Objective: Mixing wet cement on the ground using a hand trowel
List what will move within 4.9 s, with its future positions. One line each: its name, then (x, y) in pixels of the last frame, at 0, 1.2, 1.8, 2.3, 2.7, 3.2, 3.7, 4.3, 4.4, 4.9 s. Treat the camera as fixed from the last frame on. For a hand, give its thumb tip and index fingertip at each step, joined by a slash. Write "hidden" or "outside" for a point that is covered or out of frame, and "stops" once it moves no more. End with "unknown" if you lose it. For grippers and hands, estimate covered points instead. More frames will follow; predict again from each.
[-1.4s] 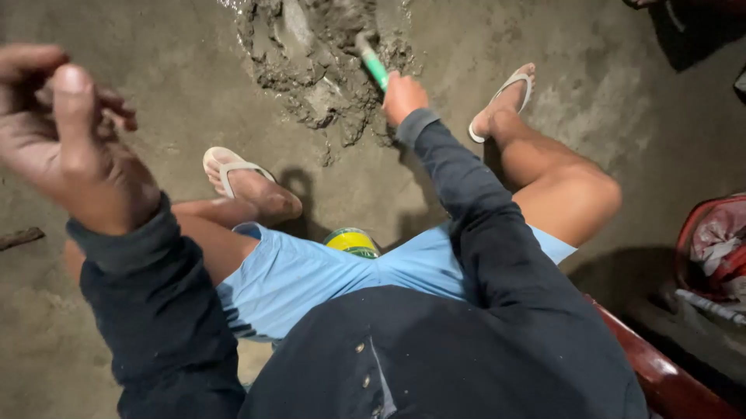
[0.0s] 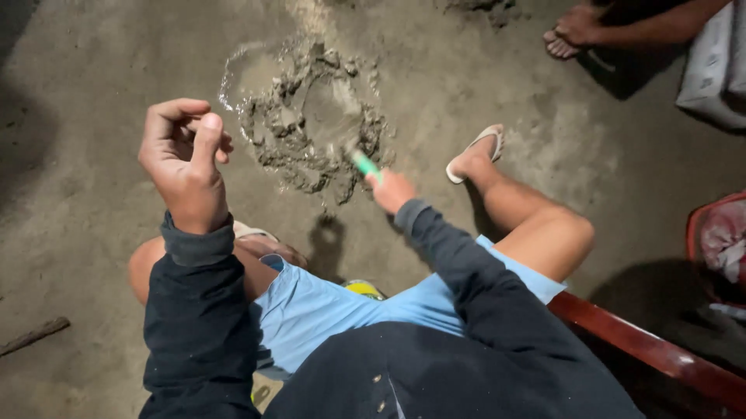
hand trowel with green handle: (351, 152) (396, 147) (401, 211) (360, 164) (331, 154) (403, 154) (385, 137) (341, 134) (343, 148) (362, 181)
left hand: (210, 110)/(202, 109) (218, 124)/(208, 124) (256, 122)/(249, 121) (229, 133)/(218, 136) (214, 131)/(203, 133) (246, 129)/(234, 126) (217, 129)/(203, 130) (213, 132)/(200, 133) (214, 129)/(201, 129) (201, 134)/(193, 134)
right hand: (369, 175)/(380, 182) (402, 175)/(408, 186) (378, 237)/(377, 250) (341, 196)/(347, 198) (330, 198)/(345, 180) (403, 186)/(407, 189) (380, 164)/(394, 170) (362, 159)/(366, 162) (363, 177)/(366, 177) (382, 206)/(401, 210)

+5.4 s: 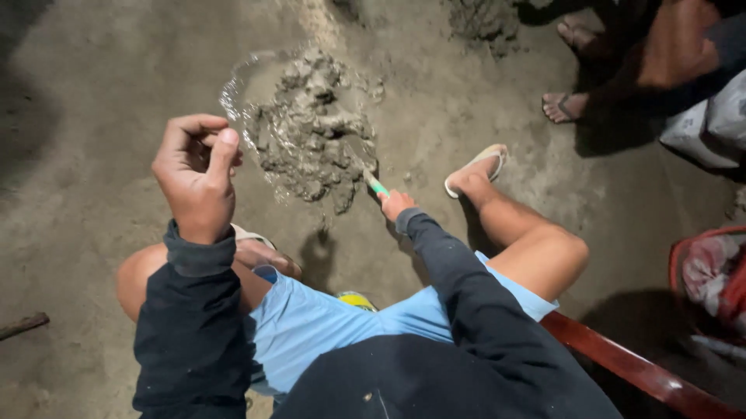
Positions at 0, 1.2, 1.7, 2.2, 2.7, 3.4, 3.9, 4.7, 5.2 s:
hand trowel with green handle: (366, 171) (340, 194) (365, 188) (270, 163) (240, 133) (317, 139) (368, 99) (365, 13) (345, 59)
left hand: (227, 128)/(221, 124) (207, 126)/(193, 120) (164, 130)/(157, 130) (158, 137)/(151, 133) (178, 115)/(171, 112) (195, 121)/(188, 116) (220, 92)/(214, 90) (239, 54)/(231, 51) (257, 58)/(250, 53)
right hand: (379, 192)/(390, 200) (347, 207)/(364, 220) (376, 217)/(395, 229) (263, 187)/(281, 195) (226, 160)/(228, 177) (311, 152)/(311, 163) (366, 142)/(374, 134) (372, 26)/(387, 21) (375, 75)/(374, 61)

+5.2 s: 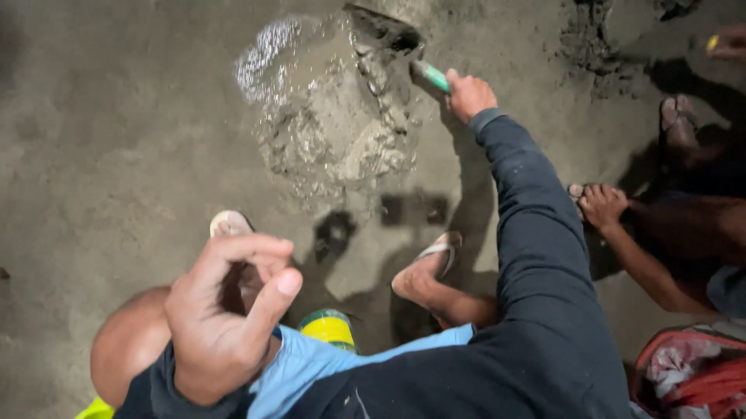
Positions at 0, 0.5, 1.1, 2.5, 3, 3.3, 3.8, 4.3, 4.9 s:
hand trowel with green handle: (416, 64) (390, 134) (407, 233) (399, 234) (360, 185) (381, 193) (434, 216) (394, 235) (449, 188)
left hand: (292, 269)/(283, 248) (251, 394)/(241, 360) outside (188, 389)/(175, 380) (180, 395)/(169, 407) (160, 417)/outside outside (254, 418)/(246, 403) (278, 343)/(269, 329)
right hand: (447, 98)/(452, 80) (426, 160)/(428, 153) (418, 270)/(430, 279) (412, 260)/(425, 275) (370, 205)/(382, 211) (388, 220)/(388, 211) (442, 235)/(458, 247) (404, 262)/(413, 261) (465, 216)/(481, 222)

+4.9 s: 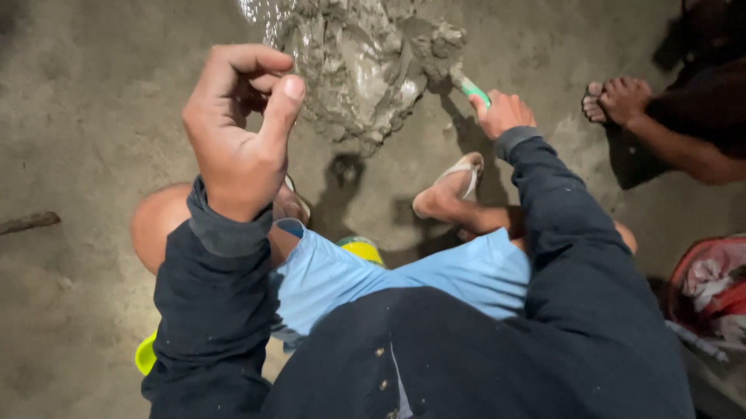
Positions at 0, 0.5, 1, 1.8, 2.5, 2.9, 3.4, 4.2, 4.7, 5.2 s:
hand trowel with green handle: (455, 72) (466, 27) (380, 40) (381, 163) (396, 101) (417, 118) (418, 85) (379, 133) (428, 83) (424, 116)
left hand: (293, 76)/(283, 68) (314, 78)/(301, 70) (318, 84)/(311, 84) (251, 150)/(251, 139) (252, 157)/(251, 152) (244, 179)/(241, 211) (195, 216)/(196, 221) (231, 160)/(195, 145) (248, 160)/(220, 142) (263, 162)/(241, 144)
right hand: (474, 96)/(491, 107) (479, 45)/(490, 64) (420, 77)/(420, 59) (402, 199)/(419, 197) (407, 120)/(423, 124) (427, 137)/(426, 163) (426, 106)/(433, 125) (397, 145)/(411, 172) (436, 99)/(451, 107) (432, 134)/(429, 164)

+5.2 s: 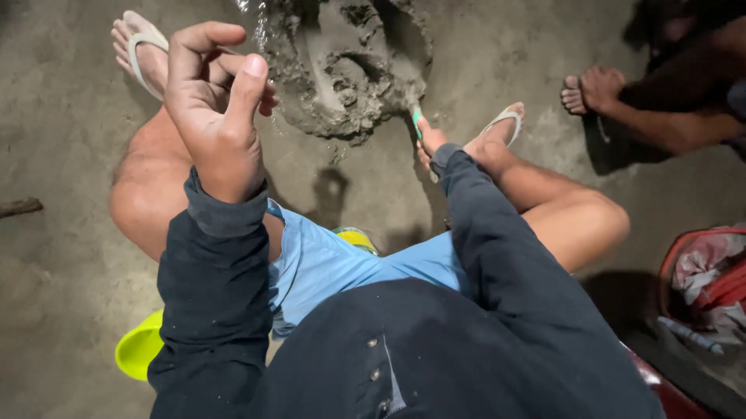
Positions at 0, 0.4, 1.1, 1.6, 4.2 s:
hand trowel with green handle: (411, 98) (425, 80) (410, 72) (433, 37) (435, 100)
left hand: (256, 58)/(234, 43) (271, 71)/(259, 63) (294, 43)/(283, 36) (291, 65)/(284, 63) (260, 63)/(245, 98)
right hand: (420, 116)/(418, 146) (433, 98)/(445, 117) (417, 89)/(416, 119) (443, 48)/(426, 76) (443, 120)/(458, 130)

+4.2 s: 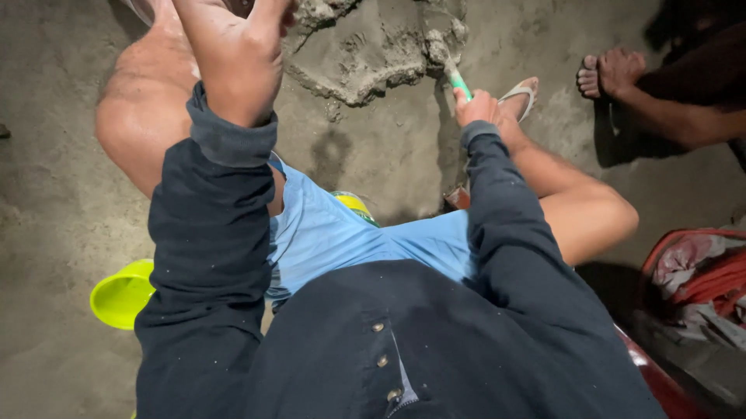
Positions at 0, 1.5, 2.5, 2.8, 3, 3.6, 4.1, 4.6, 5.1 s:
hand trowel with green handle: (450, 66) (373, 129) (354, 105) (323, 123) (323, 56) (408, 55) (273, 65) outside (393, 34)
left hand: outside/(266, 8) outside/(260, 32) outside/(276, 26) outside/(263, 27) outside/(247, 21) outside outside outside outside
right hand: (457, 89)/(470, 102) (378, 149)/(397, 159) (359, 129)/(372, 150) (329, 144)/(342, 159) (321, 79)/(340, 99) (411, 67)/(398, 91) (272, 93)/(283, 114) outside (388, 54)/(375, 69)

